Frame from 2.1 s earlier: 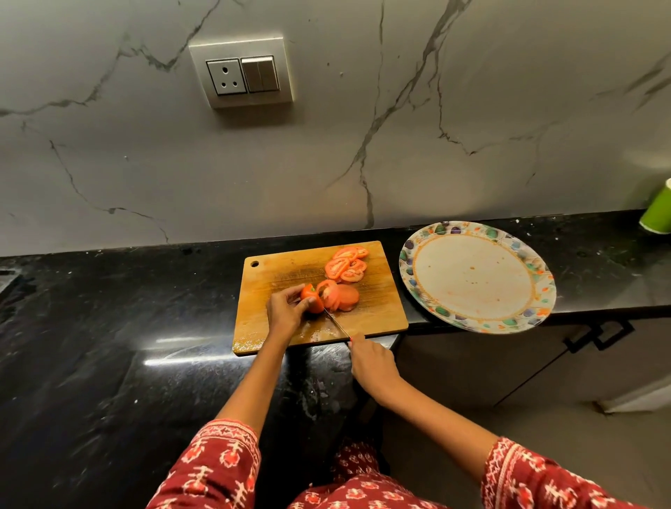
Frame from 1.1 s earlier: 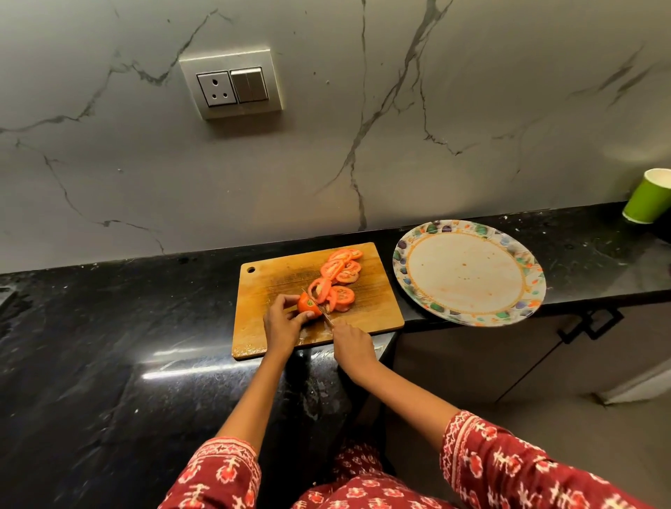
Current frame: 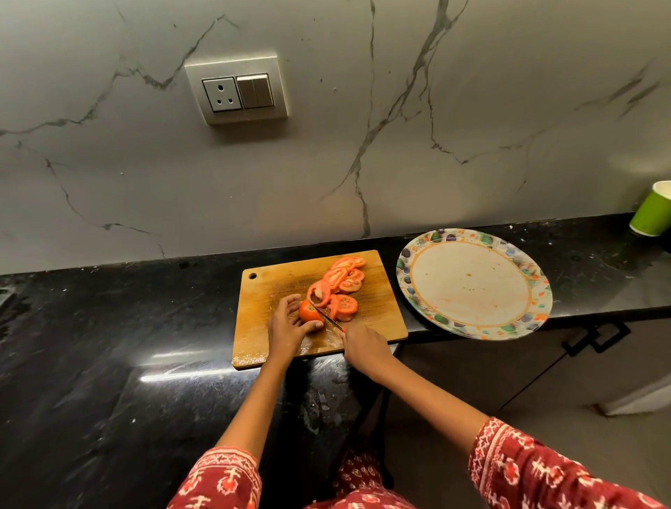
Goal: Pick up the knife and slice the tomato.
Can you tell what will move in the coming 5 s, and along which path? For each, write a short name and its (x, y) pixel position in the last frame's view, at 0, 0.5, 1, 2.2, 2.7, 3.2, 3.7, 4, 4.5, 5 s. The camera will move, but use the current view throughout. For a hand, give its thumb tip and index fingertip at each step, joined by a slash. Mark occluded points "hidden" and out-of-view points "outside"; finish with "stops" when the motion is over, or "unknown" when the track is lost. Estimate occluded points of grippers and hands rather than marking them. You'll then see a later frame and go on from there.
small red-handled knife: (328, 319) (332, 317) (330, 306) (318, 305) (315, 308) (311, 305) (311, 310) (308, 306) (313, 314) (311, 310)
left hand: (323, 325)/(301, 298) (320, 330)/(306, 306) (319, 322)/(306, 301) (314, 317)/(301, 302) (313, 319)/(299, 304) (311, 320)/(299, 304) stops
right hand: (348, 333)/(349, 333) (354, 330)/(351, 327) (342, 320)/(348, 331) (328, 322)/(333, 329) (325, 328)/(330, 333) (320, 326)/(326, 335) (321, 328)/(326, 334) (320, 323)/(324, 330) (322, 331)/(327, 339) (320, 328)/(322, 332)

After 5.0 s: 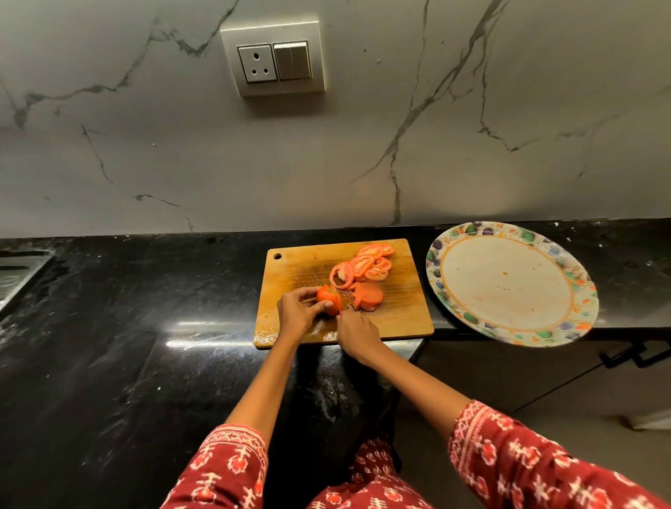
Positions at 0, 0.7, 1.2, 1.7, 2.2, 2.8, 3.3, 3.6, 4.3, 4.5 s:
small red-handled knife: (335, 297) (344, 316) (353, 287) (356, 283) (348, 271) (356, 271) (352, 277) (353, 275) (346, 279) (329, 286)
partly cut tomato: (328, 300) (328, 305) (324, 310) (323, 314) (325, 311) (329, 295) (318, 307) (317, 313) (313, 296) (311, 295)
left hand: (331, 305)/(320, 291) (332, 312)/(324, 293) (329, 329)/(319, 292) (334, 328)/(307, 285) (337, 327)/(321, 300) (337, 313)/(326, 284) (331, 320)/(319, 278) (327, 329)/(320, 301) (319, 305)/(313, 281) (318, 302)/(310, 280)
right hand: (343, 316)/(345, 320) (359, 328)/(357, 329) (366, 306)/(371, 327) (368, 304)/(371, 322) (363, 292)/(366, 309) (369, 292)/(371, 308) (363, 300)/(366, 316) (362, 296)/(362, 313) (358, 303)/(361, 320) (340, 310)/(341, 321)

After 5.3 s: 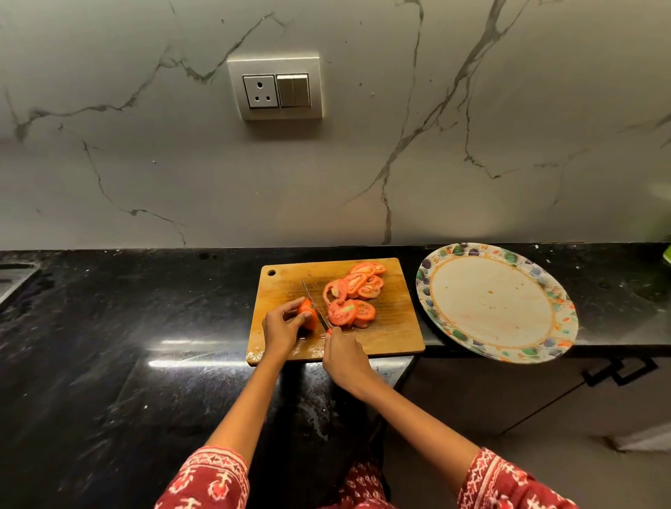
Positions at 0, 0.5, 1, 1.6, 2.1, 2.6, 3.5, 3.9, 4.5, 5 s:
small red-handled knife: (318, 310) (314, 313) (314, 311) (312, 312) (312, 315) (312, 312) (304, 308) (308, 318) (316, 328) (336, 324)
right hand: (328, 332)/(329, 339) (326, 339)/(325, 343) (322, 332)/(322, 343) (320, 332)/(320, 341) (319, 332)/(320, 341) (317, 332)/(318, 339) (314, 333)/(317, 334) (322, 342)/(320, 338) (331, 351)/(329, 351) (351, 342)/(348, 341)

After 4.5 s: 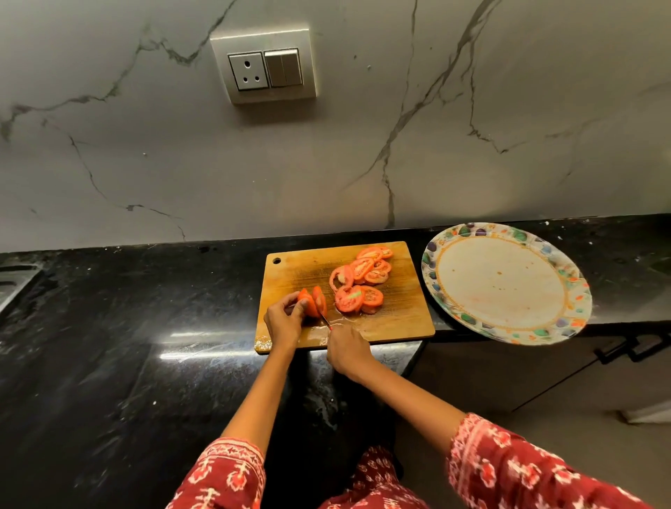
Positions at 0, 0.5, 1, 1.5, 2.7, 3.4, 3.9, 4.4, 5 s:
small red-handled knife: (322, 316) (342, 311) (359, 278) (355, 278) (334, 303) (327, 299) (328, 308) (335, 315) (333, 314)
partly cut tomato: (307, 303) (308, 304) (317, 308) (323, 306) (321, 296) (318, 301) stops
left hand: (307, 301)/(303, 295) (303, 307)/(299, 291) (330, 326)/(309, 292) (332, 318)/(323, 279) (328, 310)/(316, 282) (324, 312)/(315, 289) stops
right hand: (338, 339)/(336, 338) (358, 329)/(355, 328) (369, 297)/(370, 308) (364, 296)/(365, 311) (347, 329)/(346, 327) (345, 325)/(343, 318) (345, 332)/(343, 328) (354, 330)/(351, 324) (351, 341)/(345, 333)

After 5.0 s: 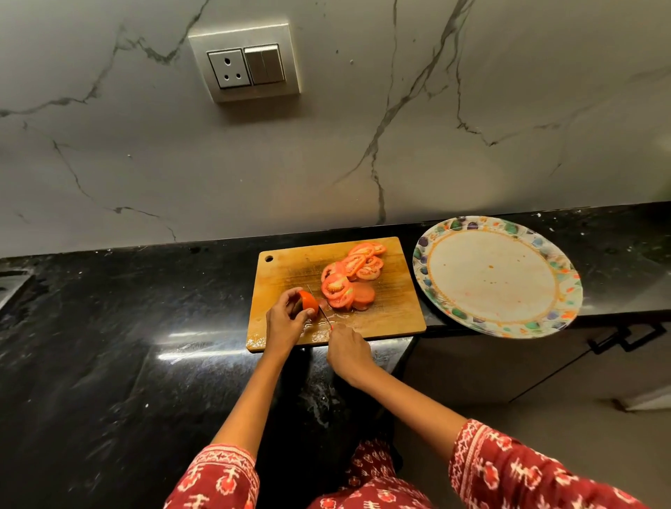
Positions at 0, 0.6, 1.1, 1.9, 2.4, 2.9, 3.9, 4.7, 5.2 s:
small red-handled knife: (324, 314) (318, 297) (315, 293) (315, 295) (320, 305) (324, 310) (330, 304) (327, 302) (326, 299)
partly cut tomato: (309, 303) (311, 302) (313, 301) (312, 303) (312, 304) (313, 303) (317, 309) (321, 309) (324, 307)
left hand: (313, 311)/(302, 290) (313, 307)/(306, 288) (312, 304)/(303, 285) (313, 306)/(302, 289) (310, 305)/(302, 288) (312, 306)/(303, 288) (320, 318)/(311, 295) (327, 317)/(316, 291) (325, 318)/(316, 292)
right hand: (342, 340)/(337, 333) (331, 322)/(334, 321) (330, 315)/(331, 314) (331, 316)/(331, 314) (336, 326)/(336, 320) (338, 327)/(336, 325) (342, 323)/(346, 332) (337, 319)/(341, 331) (335, 318)/(339, 330)

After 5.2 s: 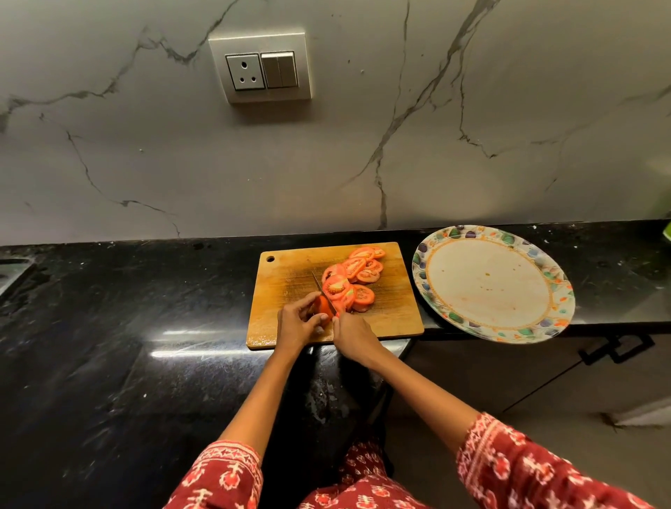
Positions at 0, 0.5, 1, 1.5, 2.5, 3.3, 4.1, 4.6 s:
small red-handled knife: (326, 298) (323, 300) (324, 315) (321, 312) (334, 329) (329, 304) (325, 307) (329, 312)
left hand: (324, 318)/(316, 292) (320, 319)/(311, 295) (317, 323)/(308, 301) (319, 318)/(310, 293) (313, 316)/(307, 295) (313, 306)/(308, 292) (317, 310)/(310, 297) (318, 312)/(311, 295)
right hand: (334, 317)/(337, 330) (331, 318)/(333, 327) (332, 335)/(332, 338) (333, 329)/(335, 328) (354, 350)/(353, 345) (338, 325)/(341, 341) (334, 326)/(336, 340) (338, 329)/(342, 348)

